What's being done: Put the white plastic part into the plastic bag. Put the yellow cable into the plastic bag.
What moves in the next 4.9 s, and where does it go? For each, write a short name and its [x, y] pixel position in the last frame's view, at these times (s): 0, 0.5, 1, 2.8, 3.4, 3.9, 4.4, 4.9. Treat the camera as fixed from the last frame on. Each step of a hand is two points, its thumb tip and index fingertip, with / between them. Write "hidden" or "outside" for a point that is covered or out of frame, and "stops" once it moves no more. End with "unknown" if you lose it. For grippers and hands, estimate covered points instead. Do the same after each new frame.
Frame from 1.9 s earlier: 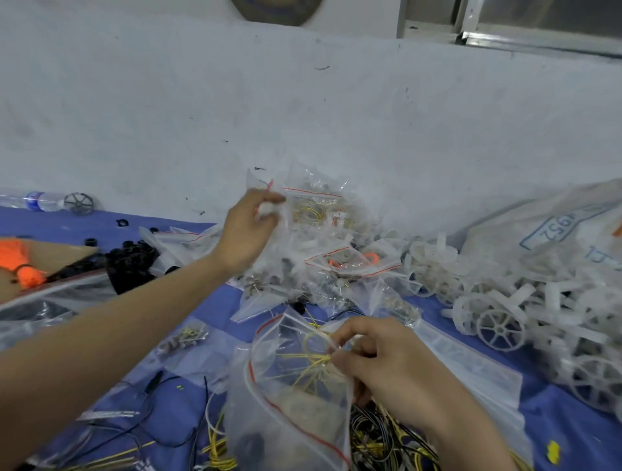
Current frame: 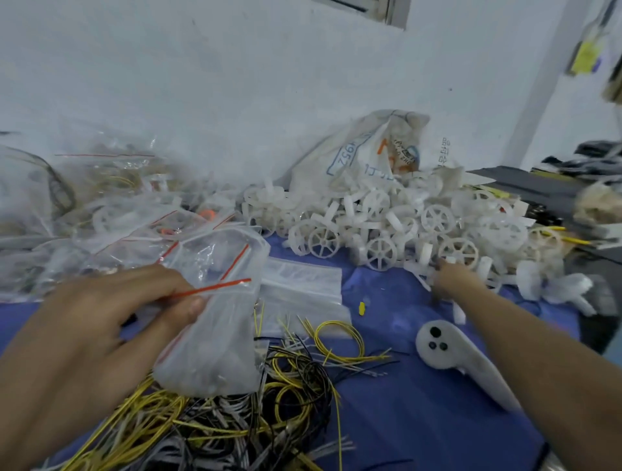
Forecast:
clear zip bag with red seal: [214, 316] [201, 317] [200, 316] [152, 320] hidden hidden hidden [47, 365]
bunch of white plastic wheels: hidden [380, 221] [260, 179] [239, 177] hidden hidden hidden [14, 425]
white plastic spoked wheel: hidden hidden [312, 202] [297, 199] hidden hidden [279, 269] [279, 269]
left hand: [179, 324]/[189, 294] [198, 286]/[199, 296] [205, 289]/[211, 302] [142, 274]/[153, 293] unknown
right hand: [438, 288]/[441, 262] [380, 237]/[387, 214] [279, 218]/[280, 165] [251, 219]/[252, 167] unknown

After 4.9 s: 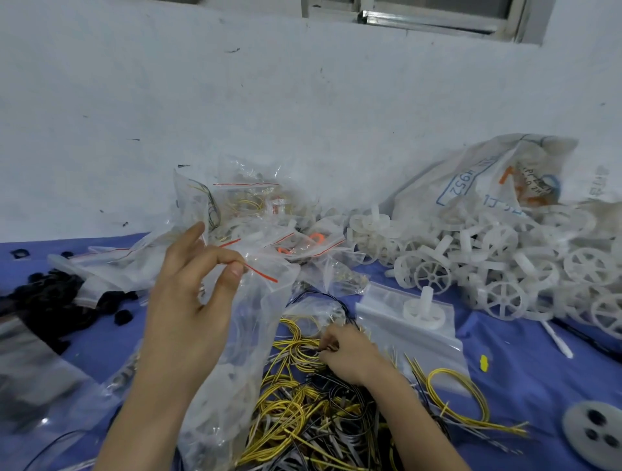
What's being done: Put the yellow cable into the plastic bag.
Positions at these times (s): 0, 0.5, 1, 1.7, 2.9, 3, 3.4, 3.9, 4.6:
clear zip bag with red seal: [233, 359] [234, 357] [244, 356] [239, 365] [231, 356] [232, 361] [240, 357] [230, 369] [271, 394]
bunch of white plastic wheels: [214, 403] [215, 404] [216, 409] [216, 414] [216, 406] [215, 409] [217, 410] [209, 421] [236, 432]
coiled yellow cable: [294, 342] [300, 343] [357, 280] [433, 255] [307, 349] [305, 350] [315, 344] [433, 256] [323, 290]
coiled black and gray cable: hidden hidden hidden hidden hidden hidden [311, 352] [412, 261] [307, 277]
left hand: [239, 264]/[250, 269] [241, 268]/[254, 271] [250, 273]/[265, 273] [248, 280]/[270, 277] [235, 273]/[241, 278] [245, 273]/[247, 282] [258, 289]/[255, 293] [240, 276]/[249, 284] [325, 338]/[300, 352]
right hand: [319, 348]/[317, 342] [315, 330]/[320, 341] [370, 274]/[372, 257] [418, 239]/[406, 238] [313, 341]/[318, 342] [309, 343]/[317, 344] [333, 335]/[323, 326] [423, 260]/[416, 266] [293, 307]/[292, 319]

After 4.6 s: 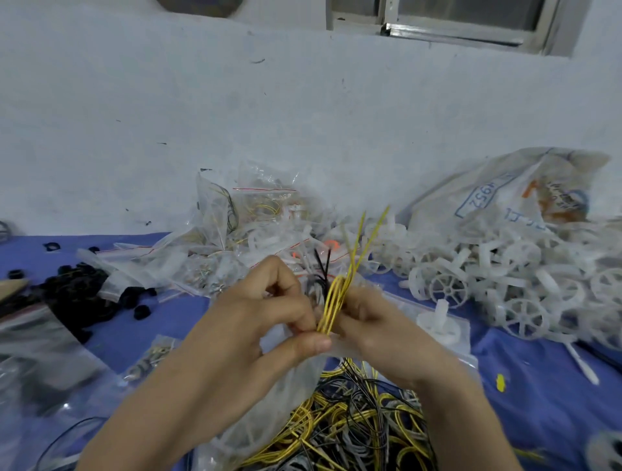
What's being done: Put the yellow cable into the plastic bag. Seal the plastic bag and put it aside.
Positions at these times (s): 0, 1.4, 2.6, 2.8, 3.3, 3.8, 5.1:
clear zip bag with red seal: [282, 393] [274, 363] [297, 370] [297, 375] [299, 374] [311, 370] [304, 370]
bunch of white plastic wheels: [248, 427] [237, 411] [264, 401] [262, 406] [262, 407] [274, 407] [267, 410]
coiled yellow cable: [336, 296] [291, 365] [332, 377] [332, 378] [329, 378] [334, 371] [327, 369]
coiled black and gray cable: [321, 282] [274, 358] [315, 366] [315, 368] [314, 368] [317, 366] [311, 366]
left hand: [337, 342]/[312, 354] [304, 307]/[292, 310] [325, 323]/[304, 331] [320, 328]/[308, 337] [311, 327]/[297, 340] [319, 324]/[311, 331] [316, 324]/[311, 331]
right hand: [306, 311]/[305, 322] [349, 329]/[346, 315] [316, 325]/[316, 325] [310, 331]/[313, 333] [312, 333]/[327, 337] [328, 329]/[334, 326] [329, 329]/[330, 325]

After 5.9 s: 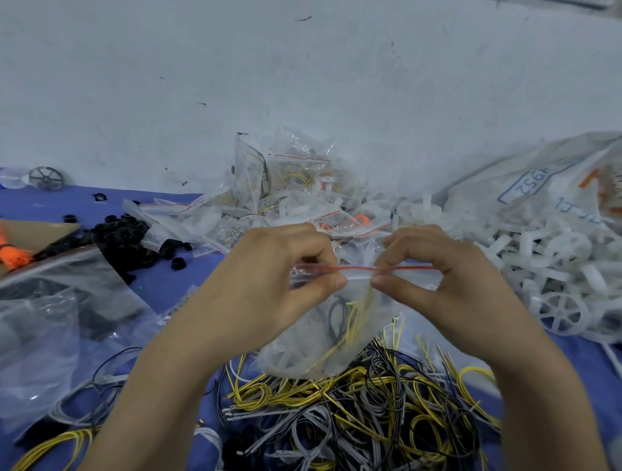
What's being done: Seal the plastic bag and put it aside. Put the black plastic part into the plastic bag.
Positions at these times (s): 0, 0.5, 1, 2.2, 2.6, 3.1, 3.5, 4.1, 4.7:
clear zip bag with red seal: [330, 320] [326, 324] [325, 324] [314, 305] [335, 269] [317, 274] [328, 171] stops
bunch of white plastic wheels: [292, 350] [296, 352] [293, 355] [292, 339] [290, 334] hidden hidden hidden hidden
coiled yellow cable: [354, 322] [347, 321] [344, 321] [339, 305] [366, 300] [345, 247] [340, 216] [333, 173] [333, 173]
clear zip bag with red seal: [87, 293] [87, 293] [87, 293] [87, 293] [87, 293] [87, 293] [87, 293] outside outside
left hand: [349, 276]/[333, 284] [341, 280]/[330, 288] [345, 285]/[333, 295] [319, 252]/[286, 261] [248, 189]/[257, 202] [157, 155]/[193, 165] [183, 284]/[162, 263] [110, 344]/[108, 338] [108, 305]/[109, 306]
right hand: [365, 280]/[376, 280] [352, 281]/[359, 281] [349, 285]/[360, 283] [340, 324]/[333, 304] [377, 255]/[363, 286] [370, 244]/[345, 247] [381, 239]/[373, 207] [294, 305]/[274, 278] [296, 310]/[271, 294]

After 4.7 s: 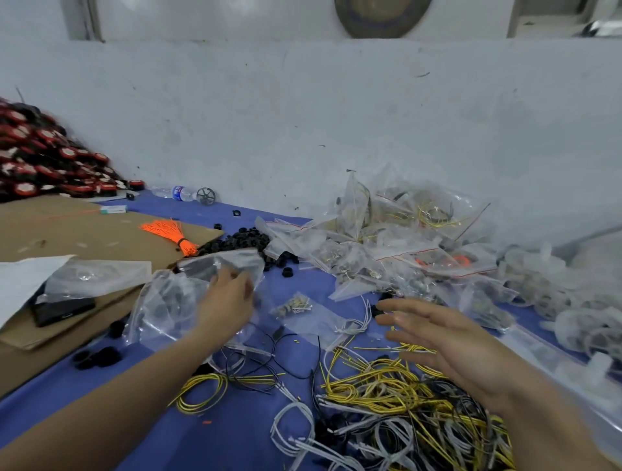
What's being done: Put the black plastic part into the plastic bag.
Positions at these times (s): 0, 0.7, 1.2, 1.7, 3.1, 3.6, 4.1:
clear zip bag with red seal: [222, 282] [476, 309] [464, 311] [480, 297] [449, 279] [443, 269] [469, 305]
small black plastic part: hidden hidden [374, 288] hidden [493, 301] [522, 295] [440, 325]
left hand: [245, 291]/[245, 292] [275, 298]/[275, 297] [377, 283]/[389, 276] [367, 251]/[402, 256] [454, 293]/[459, 269] [400, 283]/[431, 296] [454, 341]/[442, 285]
right hand: [398, 316]/[376, 303] [491, 298]/[482, 271] [490, 263]/[456, 250] [459, 305]/[453, 326] [451, 286]/[448, 302] [518, 300]/[504, 294] [425, 297]/[431, 280]

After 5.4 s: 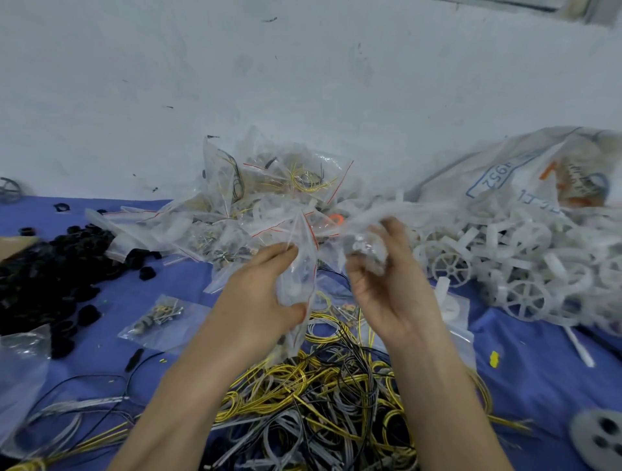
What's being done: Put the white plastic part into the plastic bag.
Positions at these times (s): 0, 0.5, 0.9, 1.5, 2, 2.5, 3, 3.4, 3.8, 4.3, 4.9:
white plastic spoked wheel: [444, 303] [444, 303] [444, 303] [440, 303] [404, 214] [354, 327] hidden hidden hidden hidden hidden
clear zip bag with red seal: [296, 282] [322, 282] [310, 286] [314, 286] [321, 293] [332, 293] [337, 290] [332, 293] [319, 300] [307, 286] [317, 288]
small clear parts packet: [367, 243] [330, 289] hidden hidden hidden hidden hidden hidden hidden hidden hidden
white plastic spoked wheel: hidden hidden hidden hidden hidden hidden [525, 292] [508, 275] [353, 284] [288, 331] [299, 338]
thin black cable: hidden hidden hidden hidden hidden hidden hidden hidden hidden [363, 374] [493, 361]
left hand: [304, 301]/[301, 240] [322, 311]/[330, 237] [293, 289]/[287, 222] [282, 281]/[300, 224] [299, 277]/[320, 220] [310, 287]/[325, 223] [314, 284]/[326, 219] [307, 278]/[318, 214] [302, 279]/[321, 214] [272, 261]/[290, 200] [285, 267]/[304, 208]
right hand: [363, 228]/[374, 216] [319, 302]/[319, 307] [431, 265]/[420, 264] [423, 296]/[425, 294] [395, 210]/[382, 187] [369, 288]/[341, 266] [492, 285]/[488, 299] [485, 253]/[471, 261] [340, 259]/[321, 266] [355, 371]/[378, 373] [493, 344]/[485, 355]

